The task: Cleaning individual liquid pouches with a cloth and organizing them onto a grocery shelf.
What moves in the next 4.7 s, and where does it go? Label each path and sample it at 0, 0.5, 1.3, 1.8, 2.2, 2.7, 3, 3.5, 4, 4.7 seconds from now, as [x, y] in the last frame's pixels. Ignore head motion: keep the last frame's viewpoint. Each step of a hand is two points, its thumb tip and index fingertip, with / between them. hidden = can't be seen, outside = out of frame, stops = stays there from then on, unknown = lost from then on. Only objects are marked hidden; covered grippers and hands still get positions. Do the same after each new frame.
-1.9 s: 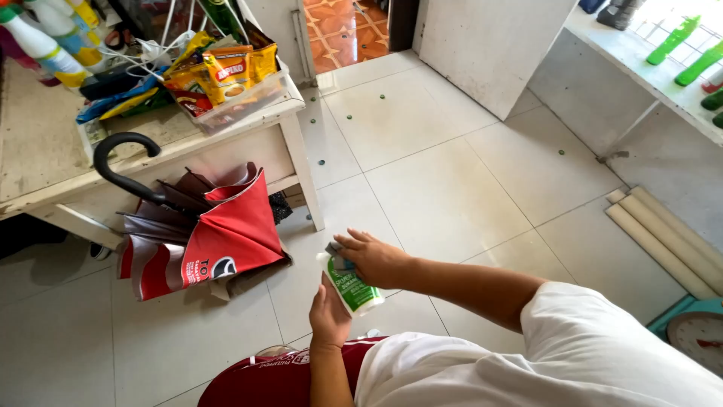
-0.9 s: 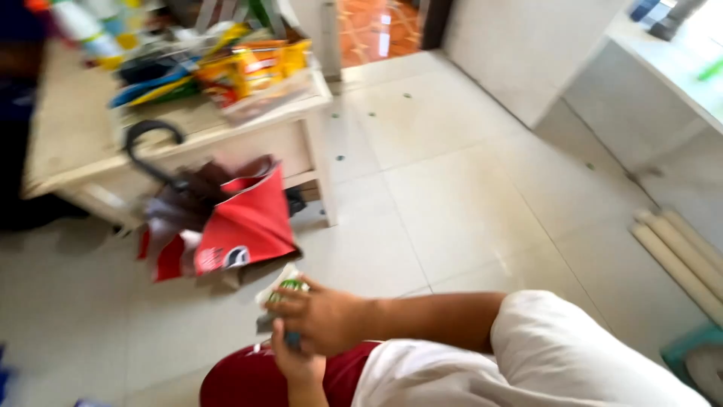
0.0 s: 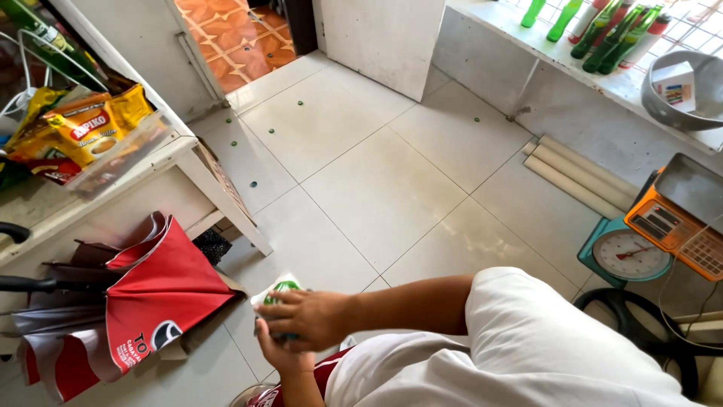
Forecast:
green and white liquid pouch: [278, 303] outside outside outside outside outside outside outside outside outside
blue and grey cloth: [282, 332] outside outside outside outside outside outside outside outside outside
left hand: [260, 320]/[273, 293] outside outside outside outside outside outside outside outside outside
right hand: [286, 348]/[262, 330] outside outside outside outside outside outside outside outside outside

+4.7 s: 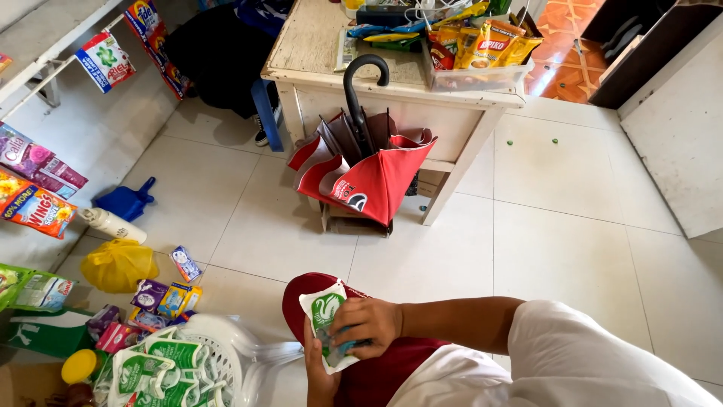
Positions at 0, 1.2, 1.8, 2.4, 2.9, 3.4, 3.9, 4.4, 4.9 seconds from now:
green and white liquid pouch: [330, 324] [327, 325] [326, 327] [327, 326] [328, 326] [378, 282] [434, 285] [404, 271] [416, 277]
blue and grey cloth: [341, 343] [333, 338] [336, 338] [337, 337] [338, 337] [378, 327] [431, 318] [408, 327] [415, 318]
left hand: [319, 339]/[312, 309] [305, 339]/[311, 305] [304, 340]/[311, 306] [304, 340]/[312, 306] [304, 339]/[314, 304] [352, 288]/[372, 262] [418, 275]/[434, 260] [388, 277]/[398, 249] [406, 288]/[409, 258]
right hand: [348, 347]/[337, 342] [341, 346]/[331, 339] [340, 347]/[329, 340] [341, 346]/[330, 339] [341, 345]/[330, 338] [382, 338]/[368, 321] [443, 329]/[426, 308] [408, 325]/[398, 312] [419, 314]/[407, 303]

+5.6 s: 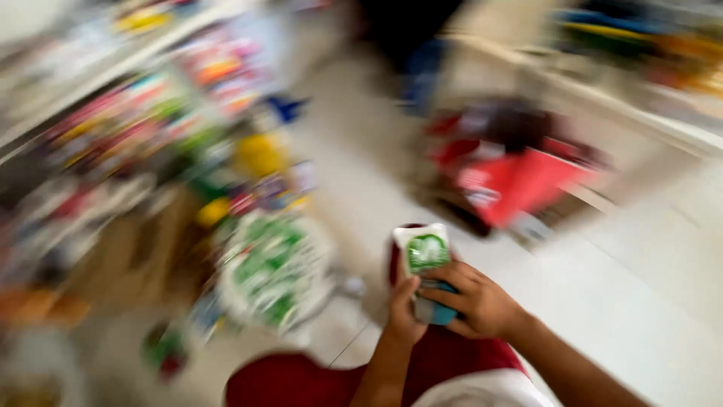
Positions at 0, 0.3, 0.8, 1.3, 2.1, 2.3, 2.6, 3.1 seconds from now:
green and white liquid pouch: [426, 266] [331, 336] [325, 310] [362, 322] [335, 317] [334, 314] [338, 314] [329, 311]
blue and grey cloth: [437, 303] [345, 374] [330, 342] [343, 297] [364, 296] [366, 299] [367, 283] [359, 309]
left hand: [417, 284]/[414, 240] [330, 350]/[314, 329] [319, 327]/[315, 307] [351, 316]/[352, 292] [338, 318]/[330, 300] [336, 317]/[328, 300] [346, 318]/[336, 301] [338, 317]/[325, 300]
right hand: [439, 319]/[425, 290] [355, 384]/[332, 374] [338, 353]/[315, 329] [356, 311]/[338, 293] [350, 294]/[347, 291] [350, 296]/[351, 298] [359, 290]/[358, 289] [344, 308]/[336, 308]

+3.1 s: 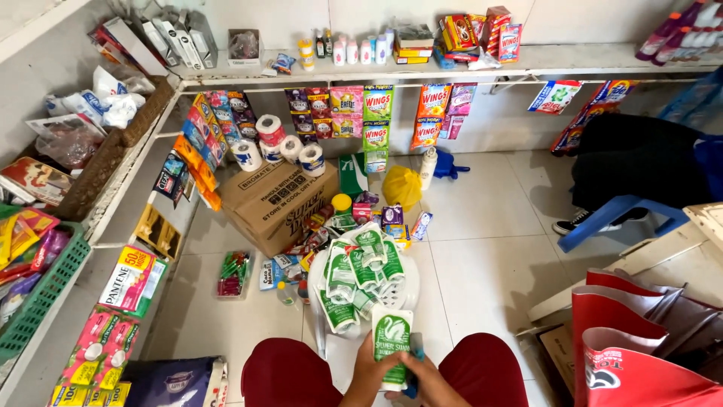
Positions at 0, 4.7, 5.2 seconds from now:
blue and grey cloth: [415, 366] [415, 331] [401, 352]
right hand: [405, 353]/[393, 350] [396, 343]/[400, 316] [387, 361]/[385, 338]

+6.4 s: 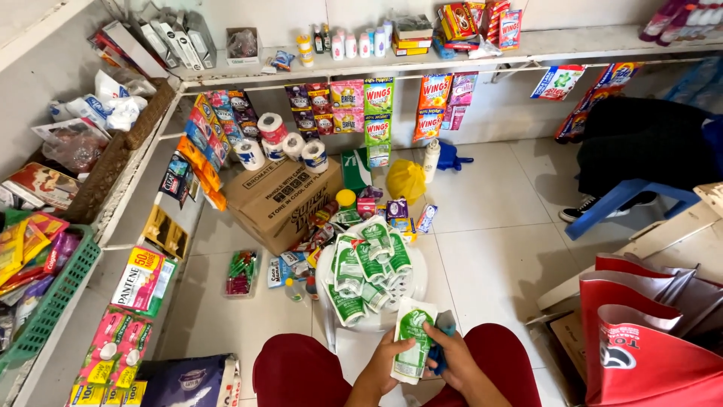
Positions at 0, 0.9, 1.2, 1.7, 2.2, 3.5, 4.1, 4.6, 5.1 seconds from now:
green and white liquid pouch: [412, 340] [381, 320] [393, 320] [393, 321] [380, 320] [409, 337] [414, 343] [425, 341] [418, 336]
blue and grey cloth: [442, 343] [392, 349] [402, 344] [402, 347] [388, 350] [433, 353] [441, 356] [453, 349] [442, 336]
left hand: [413, 344]/[421, 328] [366, 315]/[384, 305] [382, 320]/[404, 310] [380, 321]/[403, 310] [367, 321]/[395, 311] [414, 346]/[413, 324] [415, 355]/[419, 326] [420, 354]/[428, 340] [414, 346]/[421, 330]
right hand: [428, 325]/[421, 335] [391, 368]/[380, 342] [405, 366]/[394, 337] [401, 366]/[396, 339] [400, 373]/[387, 347] [429, 331]/[422, 334] [432, 327]/[430, 334] [456, 318]/[447, 319] [434, 331]/[431, 318]

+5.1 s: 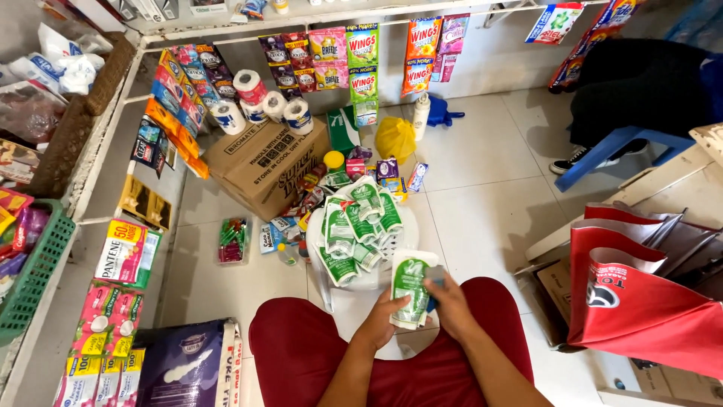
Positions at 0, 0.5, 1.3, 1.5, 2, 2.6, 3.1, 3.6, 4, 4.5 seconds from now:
green and white liquid pouch: [411, 289] [386, 275] [406, 287] [400, 276] [412, 297] [368, 271] [368, 269] [364, 270] [365, 272] [389, 283]
blue and grey cloth: [435, 287] [404, 291] [418, 276] [395, 303] [423, 280] [388, 335] [388, 321] [390, 320] [393, 333] [375, 286]
left hand: [407, 299]/[414, 282] [379, 280]/[388, 268] [398, 288]/[410, 285] [390, 285]/[405, 285] [405, 296]/[417, 293] [350, 276]/[373, 263] [353, 276]/[373, 262] [356, 277]/[374, 263] [357, 277]/[375, 264] [374, 299]/[384, 290]
right hand: [427, 283]/[423, 270] [402, 311]/[397, 271] [423, 301]/[411, 267] [411, 315]/[392, 290] [428, 301]/[414, 274] [398, 340]/[381, 327] [402, 338]/[383, 317] [398, 336]/[383, 315] [398, 341]/[382, 322] [377, 312]/[372, 290]

